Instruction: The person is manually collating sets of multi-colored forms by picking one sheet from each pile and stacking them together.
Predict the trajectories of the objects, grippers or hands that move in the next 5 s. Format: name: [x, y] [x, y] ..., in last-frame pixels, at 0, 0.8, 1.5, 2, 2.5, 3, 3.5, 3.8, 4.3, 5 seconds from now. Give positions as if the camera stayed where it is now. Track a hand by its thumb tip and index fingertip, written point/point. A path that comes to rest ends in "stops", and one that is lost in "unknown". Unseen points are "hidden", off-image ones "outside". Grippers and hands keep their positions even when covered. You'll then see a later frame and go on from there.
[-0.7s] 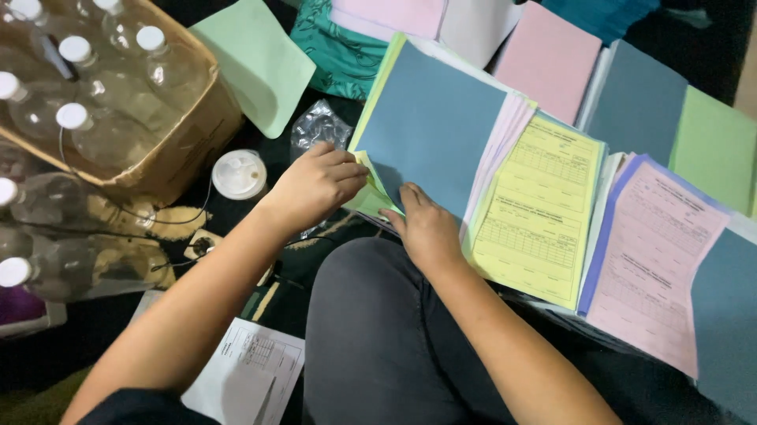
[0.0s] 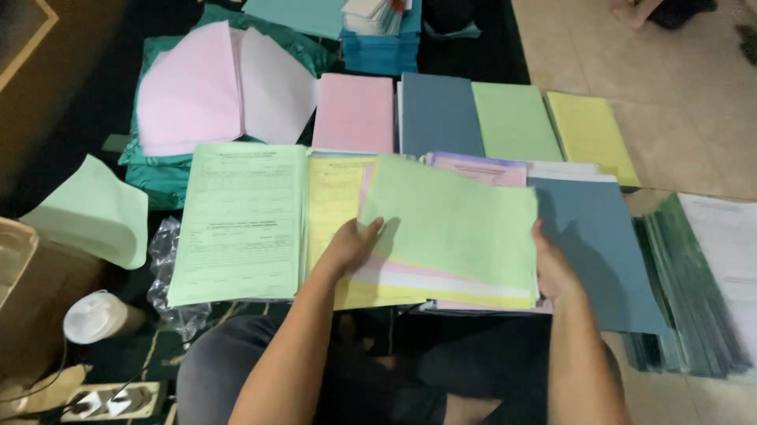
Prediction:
stack of collated multi-colored sheets: [450, 230] [456, 229] [474, 229] [460, 221] [469, 231] [485, 194] [454, 232] [489, 199] [451, 216] [471, 218]
left hand: [378, 217]/[365, 225] [382, 224]/[360, 199] [384, 229]/[384, 197] [385, 216]/[366, 195] [391, 224]/[368, 193] [383, 225]/[382, 191] [401, 240]/[416, 214] [377, 232]/[378, 193] [402, 232]/[417, 210] [401, 223]/[403, 199]
right hand: [534, 216]/[531, 231] [509, 251]/[527, 243] [547, 263]/[610, 238] [514, 247]/[531, 236] [528, 241]/[542, 236] [533, 254]/[543, 242] [491, 251]/[499, 233] [541, 258]/[566, 233] [489, 257]/[487, 238] [496, 245]/[509, 239]

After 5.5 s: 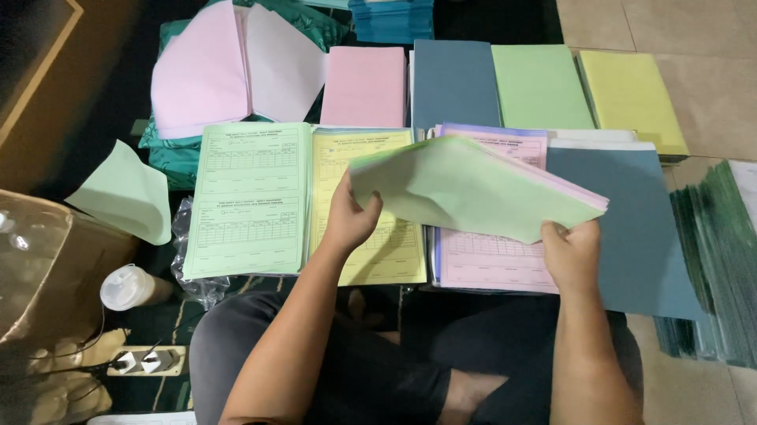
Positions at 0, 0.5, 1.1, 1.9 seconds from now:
stack of collated multi-colored sheets: [471, 189] [453, 202] [464, 188] outside
left hand: [377, 197]/[376, 163] [361, 197]/[374, 189] [390, 206]/[379, 187] [682, 190]/[701, 188]
right hand: [549, 232]/[559, 201] [560, 217]/[537, 207] [528, 222]/[539, 211] outside

